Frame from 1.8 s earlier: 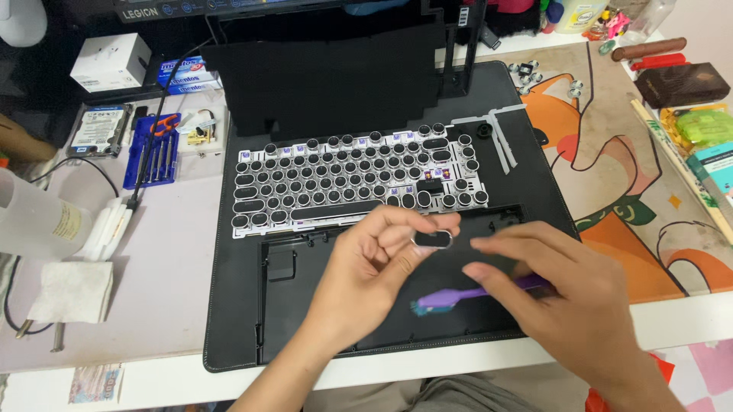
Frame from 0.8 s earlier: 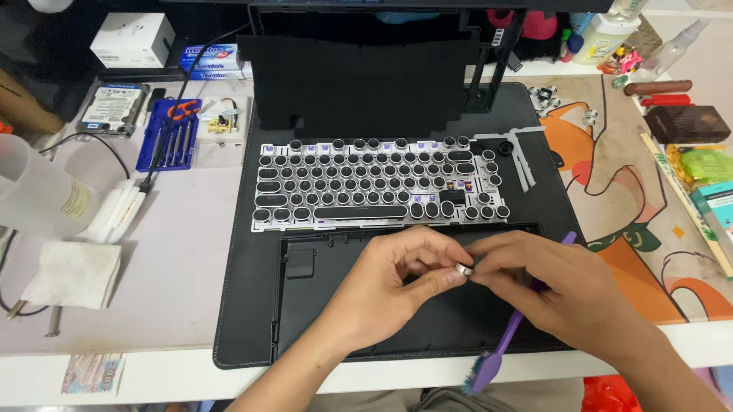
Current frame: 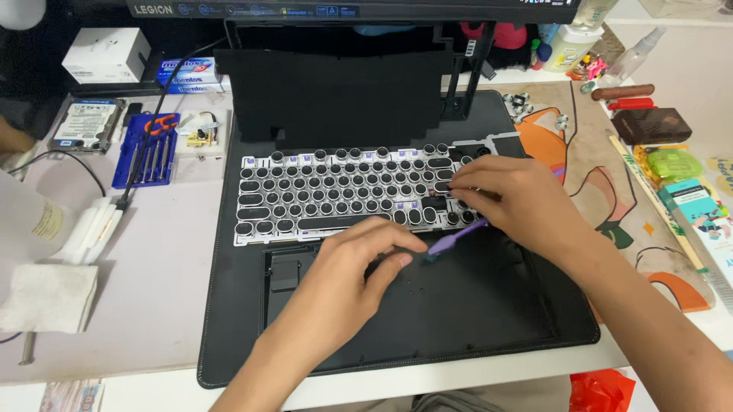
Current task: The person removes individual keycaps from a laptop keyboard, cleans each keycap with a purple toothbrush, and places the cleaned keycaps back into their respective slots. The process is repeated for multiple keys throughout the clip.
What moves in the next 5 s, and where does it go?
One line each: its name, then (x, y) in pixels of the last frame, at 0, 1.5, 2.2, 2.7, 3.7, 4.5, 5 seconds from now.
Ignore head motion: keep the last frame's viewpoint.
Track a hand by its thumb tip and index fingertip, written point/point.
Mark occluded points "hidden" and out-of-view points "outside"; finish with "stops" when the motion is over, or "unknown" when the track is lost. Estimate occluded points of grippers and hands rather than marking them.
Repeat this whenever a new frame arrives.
purple toothbrush: (493, 217) (502, 216) (508, 224) (539, 125) (535, 275) (530, 287) (544, 276)
square black keycap: hidden hidden hidden hidden (474, 251) (452, 283) (445, 271)
left hand: (406, 256)/(426, 252) (412, 250)/(419, 234) (439, 203)/(439, 189) (449, 216)/(444, 187) (494, 286)/(487, 234) (455, 300)/(433, 209) (445, 290)/(403, 194)
right hand: (456, 194)/(450, 190) (474, 196)/(448, 190) (487, 202)/(464, 199) (528, 106)/(528, 106) (478, 246)/(464, 259) (496, 288)/(504, 283) (508, 276)/(521, 276)

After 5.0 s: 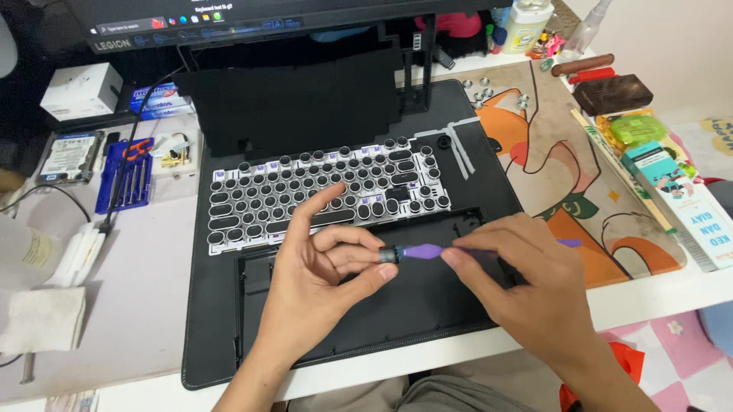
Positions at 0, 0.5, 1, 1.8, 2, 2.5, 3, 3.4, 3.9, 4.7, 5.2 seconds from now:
purple toothbrush: (481, 248) (470, 255) (469, 255) (460, 258) (470, 250) (465, 257) (469, 254) (470, 246) (471, 249) (473, 253) (475, 254)
left hand: (388, 272)/(344, 187) (387, 278)/(365, 198) (392, 280)/(366, 196) (389, 275)/(367, 195) (383, 273)/(375, 202) (396, 270)/(365, 196) (389, 270)/(368, 206) (383, 269)/(361, 200) (384, 272)/(374, 208) (397, 276)/(379, 213) (393, 271)/(370, 207)
right hand: (449, 252)/(460, 252) (442, 254)/(448, 259) (437, 256)/(444, 253) (427, 263)/(436, 255) (436, 251)/(447, 248) (436, 257)/(442, 257) (443, 253)/(447, 251) (443, 246)/(450, 245) (439, 252)/(448, 247) (441, 256)/(448, 248) (432, 260)/(441, 257)

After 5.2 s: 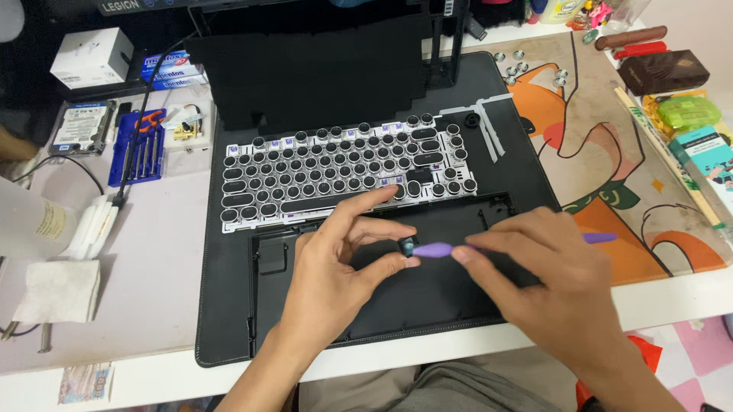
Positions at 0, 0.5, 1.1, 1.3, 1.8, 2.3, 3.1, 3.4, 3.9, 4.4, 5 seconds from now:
purple toothbrush: (508, 245) (510, 244) (521, 237) (523, 238) (506, 239) (503, 241) (532, 228) (531, 229) (484, 290) (498, 281) (498, 286)
square black keycap: (408, 246) (413, 250) (414, 247) (414, 246) (408, 242) (408, 245) (373, 245) (362, 245) (399, 240) (216, 139) (228, 149)
left hand: (417, 259)/(395, 189) (418, 262)/(404, 194) (418, 259)/(404, 191) (419, 260)/(400, 189) (415, 256)/(396, 189) (415, 260)/(398, 196) (369, 249)/(382, 225) (367, 255)/(373, 228) (398, 254)/(398, 196) (210, 146)/(213, 141) (225, 150)/(233, 145)
right hand: (460, 249)/(470, 246) (455, 249)/(465, 244) (468, 243)/(482, 237) (464, 246)/(479, 239) (460, 240)/(470, 240) (460, 242)/(470, 242) (487, 224)/(495, 227) (484, 228)/(495, 229) (437, 267)/(435, 252) (455, 270)/(450, 253) (459, 270)/(449, 260)

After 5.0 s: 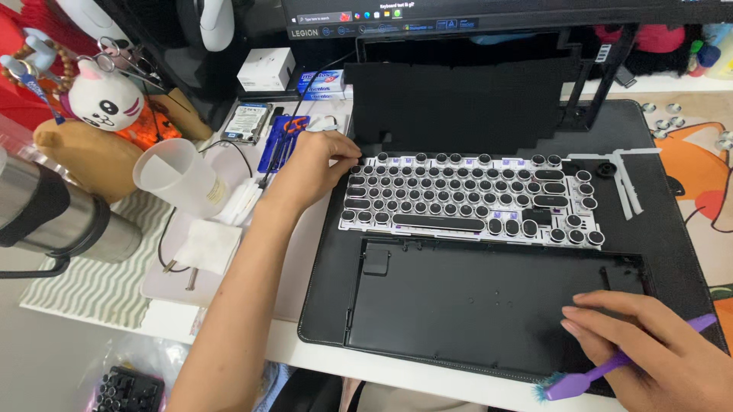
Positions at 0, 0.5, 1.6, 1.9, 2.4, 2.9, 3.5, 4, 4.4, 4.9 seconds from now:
purple toothbrush: (624, 357) (624, 356) (697, 142) (698, 142) outside (612, 328) (641, 332) (652, 329) (654, 317) (651, 314)
left hand: (355, 161)/(363, 158) (319, 166)/(355, 164) (382, 217)/(396, 206) (427, 265)/(442, 251) (466, 286)/(473, 259) (551, 320)/(547, 293) (544, 334)/(521, 302) (541, 334)/(518, 313) (542, 333)/(525, 307) (540, 325)/(543, 295)
right hand: (575, 327)/(565, 313) (577, 333)/(566, 309) (660, 133)/(671, 141) (668, 141)/(685, 153) (701, 196)/(732, 219) (550, 304)/(553, 316) (600, 324)/(596, 307) (604, 326)/(603, 312) (602, 314)/(600, 302) (598, 314)/(593, 301)

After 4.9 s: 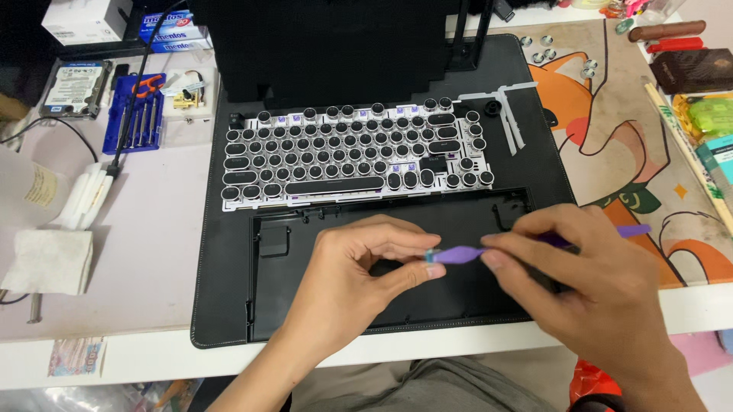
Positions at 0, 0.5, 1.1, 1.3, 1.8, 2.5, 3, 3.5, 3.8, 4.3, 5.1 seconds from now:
purple toothbrush: (536, 243) (534, 242) (518, 248) (519, 240) (529, 252) (542, 250) (567, 244) (560, 243) (567, 248) (581, 249) (577, 245)
round black keycap with chrome rim: (432, 256) (435, 255) (435, 243) (433, 242) (427, 248) (423, 251) (397, 232) (348, 145) (349, 108) (358, 112) (357, 110)
left hand: (442, 274)/(442, 244) (438, 276)/(441, 222) (436, 260)/(443, 230) (441, 263)/(439, 234) (434, 262)/(435, 205) (427, 267)/(425, 227) (400, 243)/(416, 227) (353, 153)/(357, 129) (365, 114)/(375, 67) (360, 125)/(367, 86) (362, 109)/(368, 99)
right hand: (493, 251)/(488, 240) (490, 247)/(486, 235) (486, 243)/(481, 233) (488, 235)/(487, 224) (482, 251)/(491, 242) (482, 252)/(490, 248) (507, 239)/(519, 238) (499, 252)/(510, 239) (503, 265)/(510, 246) (513, 262)/(522, 246) (510, 258)/(518, 245)

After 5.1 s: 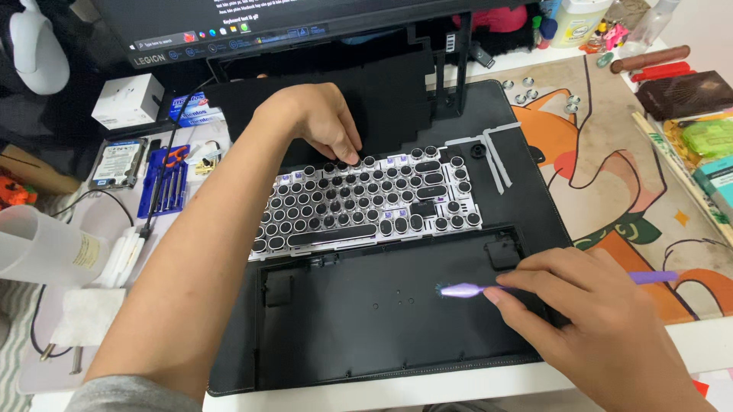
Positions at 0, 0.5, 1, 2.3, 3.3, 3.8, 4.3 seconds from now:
purple toothbrush: (557, 284) (554, 284) (554, 284) (526, 330) (518, 294) (493, 294) (494, 298)
round black keycap with chrome rim: (354, 161) (354, 161) (354, 161) hidden (330, 175) stops
round black keycap with chrome rim: (520, 98) (520, 98) (520, 98) hidden (388, 310) (392, 305) (393, 303)
left hand: (355, 162)/(361, 152) (355, 164)/(361, 153) (353, 164)/(361, 148) (516, 98)/(529, 79) (392, 319)/(379, 252) (392, 319)/(382, 253) (398, 319)/(383, 255)
right hand: (495, 298)/(501, 285) (494, 300)/(498, 282) (494, 301)/(498, 283) (490, 336)/(507, 341) (475, 292)/(474, 285) (459, 297)/(457, 289) (460, 297)/(459, 291)

